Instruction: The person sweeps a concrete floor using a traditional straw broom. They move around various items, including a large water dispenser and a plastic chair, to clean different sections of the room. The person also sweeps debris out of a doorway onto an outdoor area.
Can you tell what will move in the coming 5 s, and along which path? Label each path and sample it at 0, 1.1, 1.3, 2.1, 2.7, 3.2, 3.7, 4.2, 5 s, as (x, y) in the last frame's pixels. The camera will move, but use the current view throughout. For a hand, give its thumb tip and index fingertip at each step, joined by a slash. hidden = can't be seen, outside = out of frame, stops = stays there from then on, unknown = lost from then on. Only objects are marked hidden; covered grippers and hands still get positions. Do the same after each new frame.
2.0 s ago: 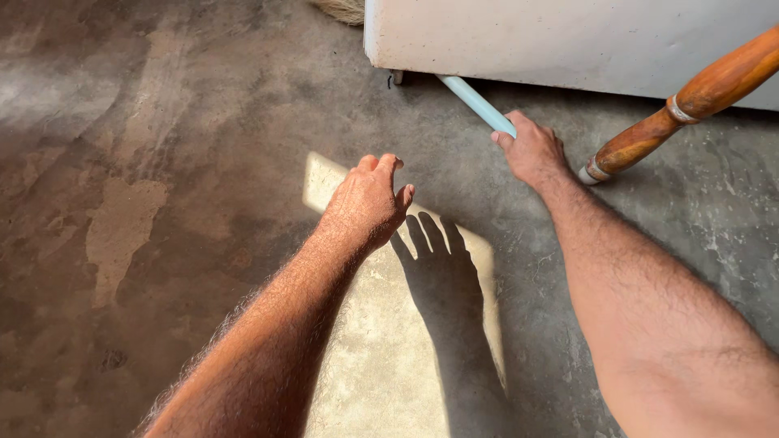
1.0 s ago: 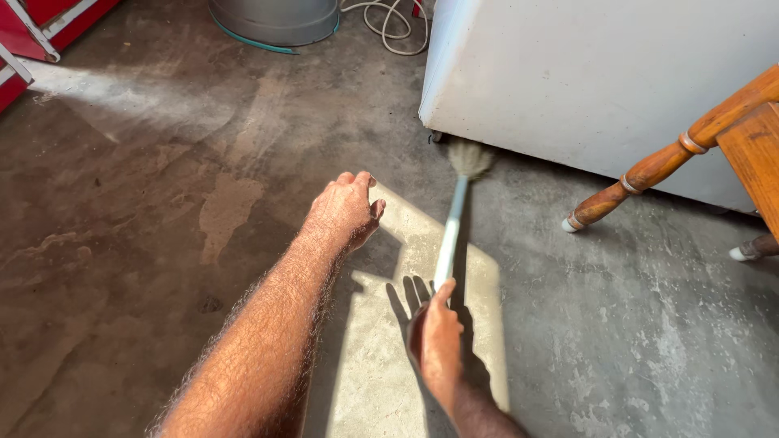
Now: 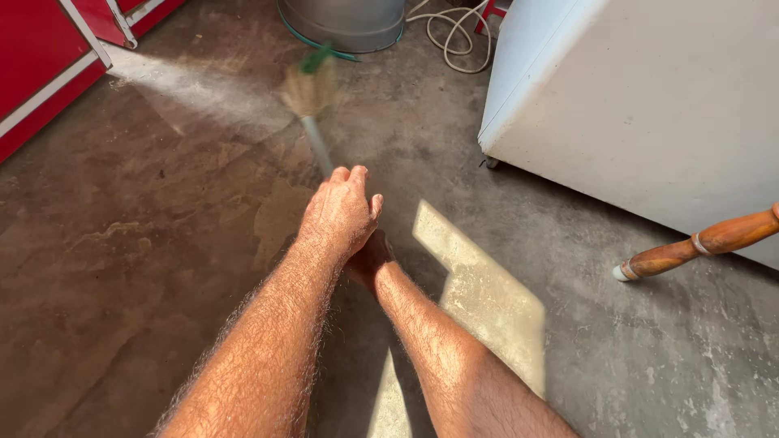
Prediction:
straw broom with pale handle: (314, 134) (268, 52) (297, 86) (322, 49) (339, 70) (313, 63) (331, 52) (392, 75) (378, 61)
left hand: (379, 202)/(360, 176) (301, 132)/(287, 109) (326, 135)/(311, 110) (339, 96)/(327, 72) (353, 131)/(344, 110) (336, 124)/(330, 103) (336, 120)/(331, 97) (343, 128)/(337, 106) (345, 130)/(337, 109)
right hand: (342, 236)/(351, 213) (337, 164)/(333, 141) (331, 165)/(341, 168) (332, 113)/(336, 128) (394, 139)/(388, 118) (357, 132)/(357, 109) (376, 100)/(375, 78) (424, 121)/(427, 110) (369, 87)/(378, 95)

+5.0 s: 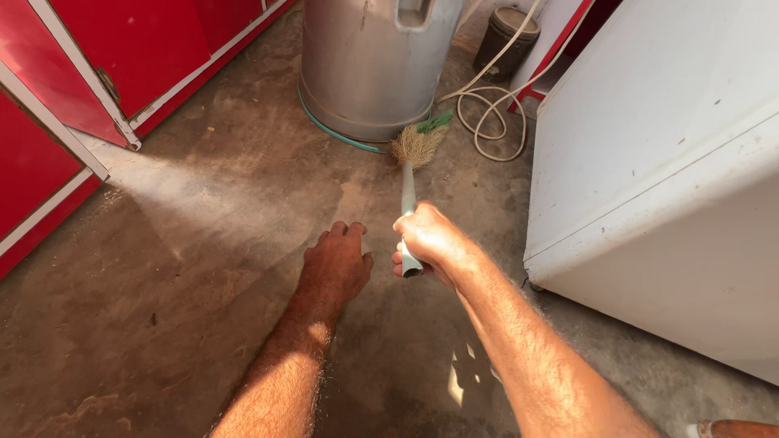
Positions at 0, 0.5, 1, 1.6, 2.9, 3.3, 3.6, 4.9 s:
straw broom with pale handle: (408, 185) (431, 122) (415, 120) (414, 153) (397, 261) (397, 261) (403, 247) (399, 90)
steel drum with turquoise lid: (375, 55) (375, 55) (375, 55) (375, 55) (172, 134) (156, 137) stops
left hand: (366, 262)/(358, 233) (373, 189)/(366, 156) (391, 75)/(385, 40) outside outside (367, 326)/(341, 310) (369, 329)/(362, 303) (329, 132)/(327, 146)
right hand: (398, 225)/(406, 222) (391, 126)/(393, 131) (410, 101)/(409, 103) (406, 142)/(400, 141) (278, 89)/(295, 110) (337, 211)/(354, 194) (350, 220)/(364, 202) (335, 126)/(322, 148)

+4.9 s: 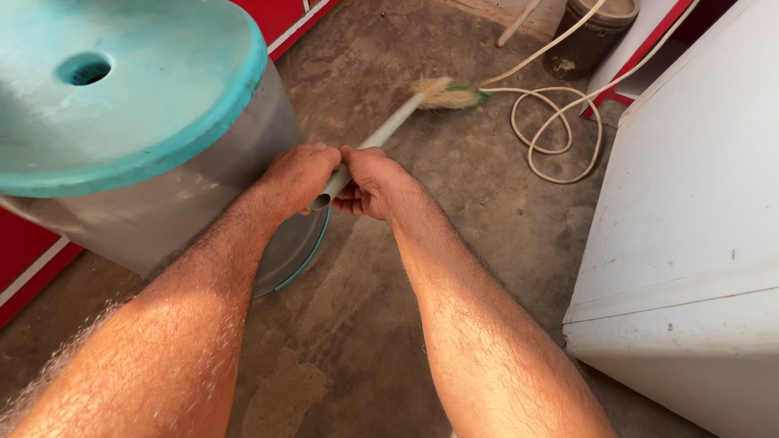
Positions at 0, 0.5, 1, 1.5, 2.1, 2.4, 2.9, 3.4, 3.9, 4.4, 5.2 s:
straw broom with pale handle: (396, 122) (476, 122) (469, 72) (364, 39) (420, 36) (375, 46) (403, 21) (379, 56) (370, 48) (379, 55) (370, 109)
left hand: (332, 158)/(335, 171) (415, 183)/(411, 167) (407, 153)/(400, 126) (392, 144)/(383, 109) (351, 149)/(348, 120) (354, 148)/(348, 120) (370, 152)/(368, 126) (354, 151)/(350, 131) (351, 148)/(344, 122) (357, 146)/(351, 113) (364, 146)/(362, 104)
right hand: (346, 148)/(334, 170) (423, 186)/(431, 194) (454, 152)/(469, 139) (419, 135)/(430, 126) (431, 86)/(437, 85) (440, 90)/(432, 79) (451, 82)/(461, 83) (453, 101)/(448, 81) (462, 106)/(460, 90) (428, 118)/(429, 101) (436, 147)/(428, 132)

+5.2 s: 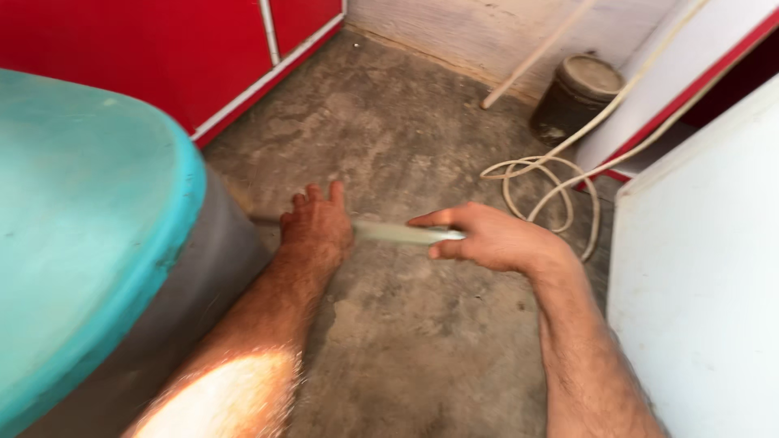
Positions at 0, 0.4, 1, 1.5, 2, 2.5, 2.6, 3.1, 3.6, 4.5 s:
straw broom with pale handle: (355, 229) (495, 153) (528, 199) (492, 199) (430, 264) (471, 183) (482, 177) (482, 177) (482, 177) (461, 179)
looped white power cord: (542, 197) (542, 197) (542, 197) (542, 197) (542, 197) (542, 197) (542, 197) (561, 186) (536, 191) (559, 196)
left hand: (344, 240)/(342, 188) (340, 243)/(346, 198) (343, 259)/(352, 214) (344, 253)/(348, 220) (420, 241)/(423, 204) (507, 219)/(515, 166) (514, 229)/(524, 182) (515, 244)/(520, 204) (476, 210)/(466, 203) (509, 199)/(485, 195)
right hand: (433, 254)/(421, 228) (477, 217)/(496, 207) (451, 228)/(453, 229) (429, 242)/(455, 233) (413, 328)/(434, 312) (466, 317)/(480, 298) (467, 316)/(479, 302) (469, 284)/(484, 279) (468, 271)/(480, 257) (460, 265)/(473, 260)

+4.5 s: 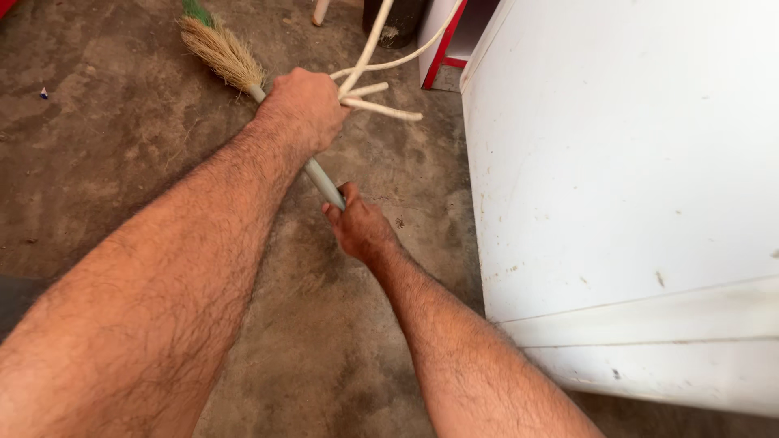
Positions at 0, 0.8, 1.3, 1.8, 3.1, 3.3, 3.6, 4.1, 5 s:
straw broom with pale handle: (268, 107) (258, 139) (179, 164) (141, 153) (43, 242) (94, 156) (91, 240) (77, 356) hidden
steel drum with turquoise lid: (15, 304) (15, 304) (15, 304) (15, 304) (15, 304) (15, 304) (15, 304) (15, 304) outside
looped white power cord: (359, 91) outside outside hidden (449, 133) stops
left hand: (348, 118)/(324, 121) outside outside unknown
right hand: (329, 206)/(343, 196) (323, 223)/(330, 182) (263, 214)/(259, 179) (241, 207)/(232, 178) (254, 258)/(250, 234) (290, 197)/(266, 163) (311, 267)/(287, 231) outside unknown

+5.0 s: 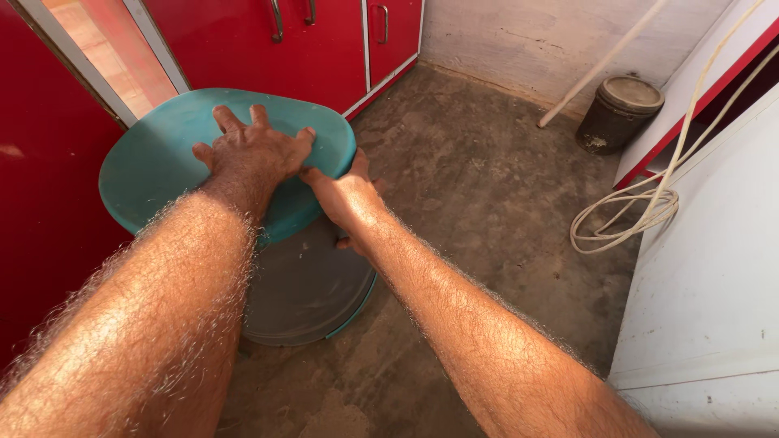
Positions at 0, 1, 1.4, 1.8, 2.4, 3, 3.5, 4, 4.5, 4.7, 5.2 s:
straw broom with pale handle: hidden (471, 242) (471, 242) (471, 242) (389, 184) (341, 202) (282, 278) (208, 331) outside (254, 388) outside
steel drum with turquoise lid: (256, 207) (512, 78) (547, 113) (489, 161) stops
left hand: (308, 133)/(257, 111) (594, 25)/outside (594, 99)/(581, 52) (478, 160)/(467, 130) (409, 206)/(398, 177) (322, 253)/(299, 222) (322, 284)/(303, 251) (278, 324)/(259, 286) (293, 310)/(270, 279) (269, 329)/(240, 301) (222, 401)/(184, 373)
right hand: (297, 168)/(359, 144) (551, 74)/(610, 80) (521, 135)/(581, 124) (440, 242)/(459, 213) (435, 253)/(433, 245) (385, 221)/(374, 199) (401, 267)/(386, 227) (362, 303)/(349, 283) (379, 360)/(350, 317) (404, 325)/(400, 296) (307, 421)/(296, 384)

